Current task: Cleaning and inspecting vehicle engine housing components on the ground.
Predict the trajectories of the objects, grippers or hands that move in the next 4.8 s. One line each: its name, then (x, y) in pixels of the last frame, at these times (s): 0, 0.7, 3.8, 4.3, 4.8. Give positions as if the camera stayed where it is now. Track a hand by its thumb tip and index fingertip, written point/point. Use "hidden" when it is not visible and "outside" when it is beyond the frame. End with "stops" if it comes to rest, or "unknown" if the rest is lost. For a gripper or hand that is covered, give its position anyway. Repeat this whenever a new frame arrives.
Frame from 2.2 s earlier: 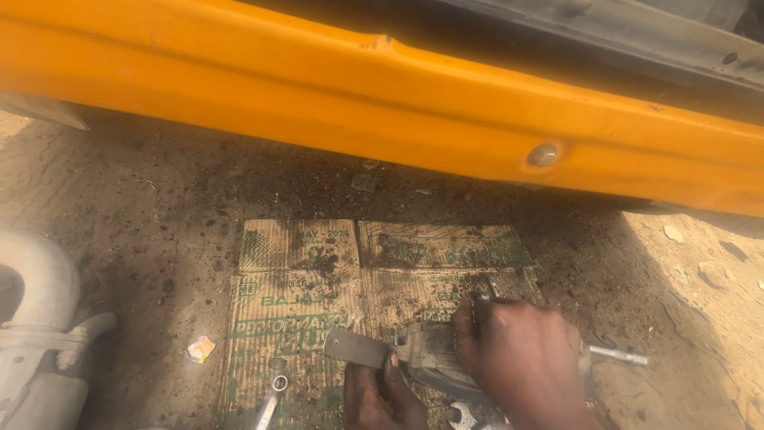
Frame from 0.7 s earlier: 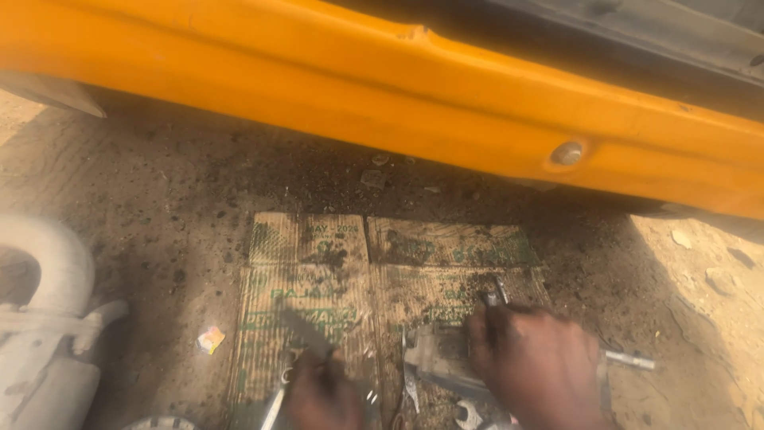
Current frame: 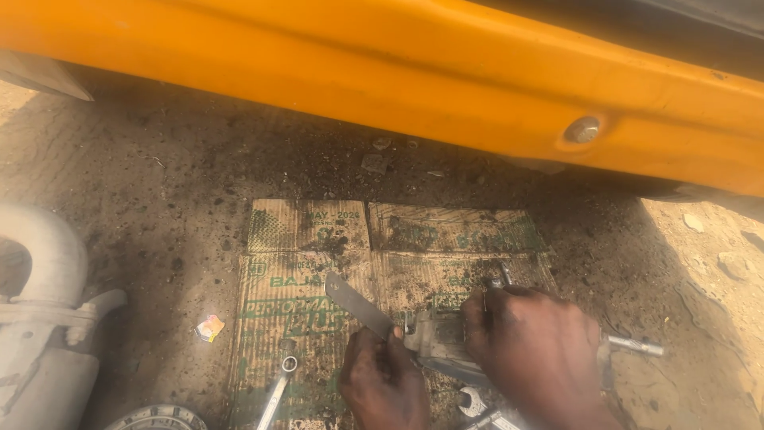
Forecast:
flat metal scraper blade: (359, 306) (374, 337) hidden (365, 353) (415, 368)
grey ring-shaped engine housing cover: (466, 344) (466, 351) (511, 354) (477, 340) (538, 380)
right hand: (472, 301)/(491, 321) (474, 304)/(491, 323) (588, 381)/(618, 353) (524, 376)/(540, 354) (600, 383)/(606, 327)

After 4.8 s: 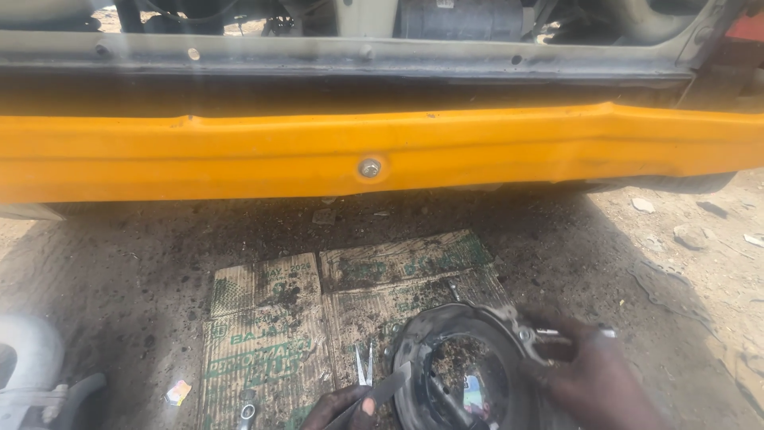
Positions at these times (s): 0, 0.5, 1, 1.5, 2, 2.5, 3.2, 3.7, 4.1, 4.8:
flat metal scraper blade: (382, 391) (384, 394) (386, 404) (363, 357) hidden hidden hidden hidden hidden hidden
grey ring-shaped engine housing cover: (466, 373) (479, 392) (474, 392) (435, 374) (416, 381) (373, 326) (381, 320) (368, 317) (375, 328) (367, 325)
left hand: (367, 407)/(373, 391) (356, 400)/(370, 392) (355, 423)/(350, 413) (318, 380)/(336, 358) (323, 422)/(320, 425) (289, 374)/(294, 354) (302, 387)/(312, 368) (290, 356)/(294, 352) (297, 364)/(296, 358) (319, 393)/(320, 386)
right hand: (515, 363)/(520, 310) (469, 349)/(467, 298) (548, 388)/(565, 358) (488, 355)/(495, 329) (451, 367)/(464, 337) (436, 351)/(434, 296) (408, 325)/(418, 262) (391, 337)/(388, 260) (382, 299)/(385, 269) (366, 298)/(353, 260)

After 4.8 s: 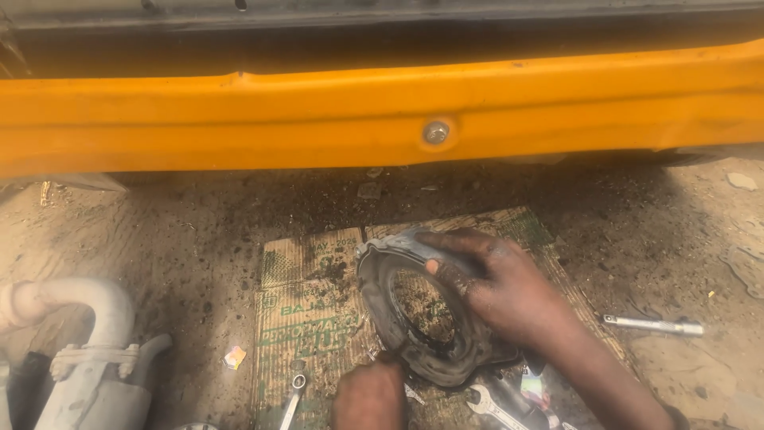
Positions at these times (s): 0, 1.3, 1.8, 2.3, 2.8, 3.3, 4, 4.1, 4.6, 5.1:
grey ring-shaped engine housing cover: (430, 308) (451, 322) (434, 328) (446, 337) (444, 333) (438, 339) (436, 339) (435, 341) (436, 335) (435, 334)
left hand: (370, 371)/(371, 363) (415, 407)/(414, 387) (442, 406)/(452, 389) (429, 412)/(429, 389) (439, 400)/(434, 395) (440, 378)/(434, 393) (442, 387)/(436, 409) (434, 390)/(430, 403) (422, 422)/(426, 376) (434, 409)/(442, 388)
right hand: (429, 279)/(413, 236) (474, 295)/(460, 257) (470, 323)/(459, 281) (483, 338)/(468, 296) (487, 331)/(473, 289) (474, 334)/(467, 283) (463, 330)/(459, 282) (463, 328)/(461, 283) (463, 323)/(459, 276) (469, 320)/(465, 274)

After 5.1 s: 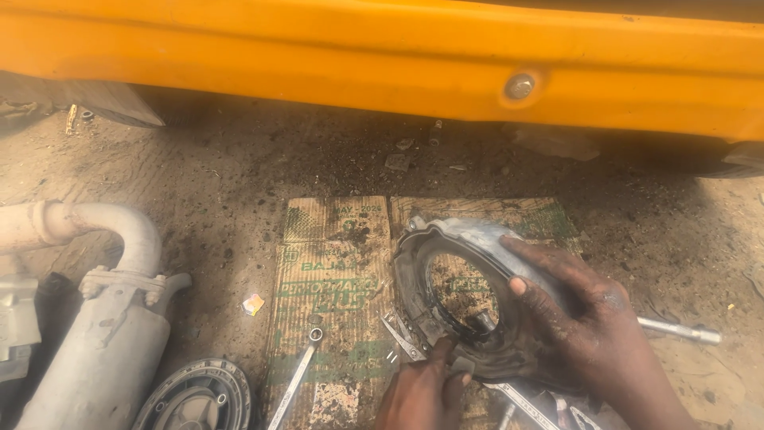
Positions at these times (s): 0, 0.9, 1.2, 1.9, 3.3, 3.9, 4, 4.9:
grey ring-shaped engine housing cover: (473, 301) (475, 300) (473, 297) (476, 298) (501, 290) (523, 357) (514, 368) (529, 387)
left hand: (449, 379)/(458, 361) (430, 387)/(440, 353) (430, 375)/(440, 345) (435, 366)/(439, 353) unknown
right hand: (512, 290)/(509, 248) (516, 290)/(508, 251) (516, 288)/(510, 249) (521, 286)/(516, 253) (584, 295)/(572, 261) (604, 352)/(580, 311) (587, 366)/(564, 330) (569, 323)/(551, 297)

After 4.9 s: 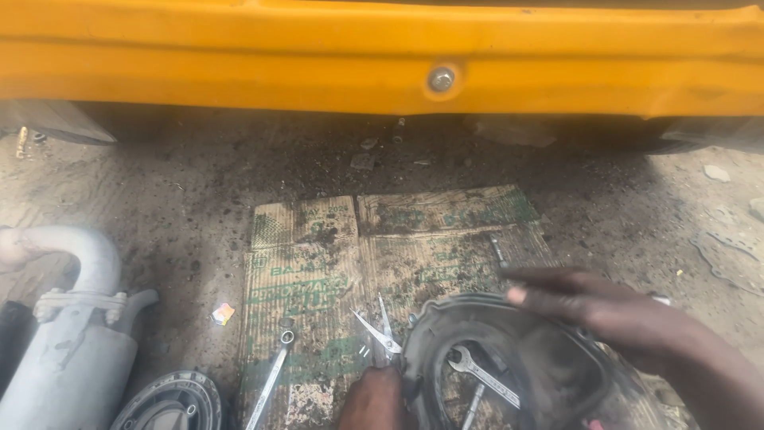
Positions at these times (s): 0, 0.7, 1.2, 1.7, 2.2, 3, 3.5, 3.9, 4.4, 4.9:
grey ring-shaped engine housing cover: (495, 368) (482, 362) (480, 361) (461, 332) (444, 310) (432, 298) (422, 298) (428, 300) (425, 300) (440, 296)
left hand: (401, 408)/(403, 400) (407, 401)/(394, 404) (405, 391)/(396, 391) (362, 365)/(383, 324) (367, 372)/(370, 357) (360, 356)/(366, 344) (385, 343)/(376, 361) (380, 358)/(377, 353) (384, 372)/(383, 364) (392, 353)/(385, 342)
right hand: (524, 303)/(513, 281) (602, 351)/(547, 363) (609, 309)/(524, 308) (571, 264)/(489, 264) (467, 248)/(453, 265) (443, 240)/(423, 270) (409, 248)/(451, 230) (420, 249)/(434, 254) (433, 242)/(437, 253) (438, 238)/(456, 243)

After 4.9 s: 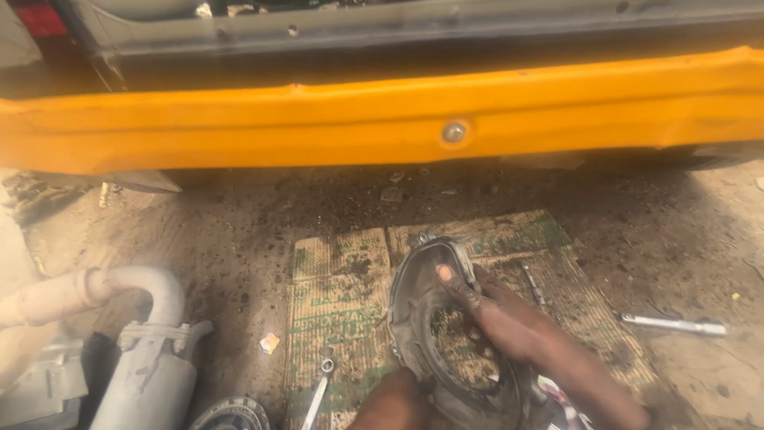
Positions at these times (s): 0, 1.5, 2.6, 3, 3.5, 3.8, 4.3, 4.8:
grey ring-shaped engine housing cover: (456, 334) (439, 329) (485, 348) (452, 350) (459, 348) (458, 352) (466, 351) (455, 352)
left hand: (416, 391)/(409, 379) (353, 333)/(364, 306) (413, 386)/(409, 378) (431, 394)/(424, 382) (406, 388)/(399, 382) (411, 396)/(407, 390) (411, 388)/(408, 387) (408, 383)/(400, 376)
right hand: (447, 279)/(471, 278) (426, 260)/(437, 312) (478, 326)/(477, 285) (413, 297)/(458, 299) (428, 298)/(480, 315) (427, 295)/(481, 310) (433, 297)/(487, 318) (437, 302)/(480, 316)

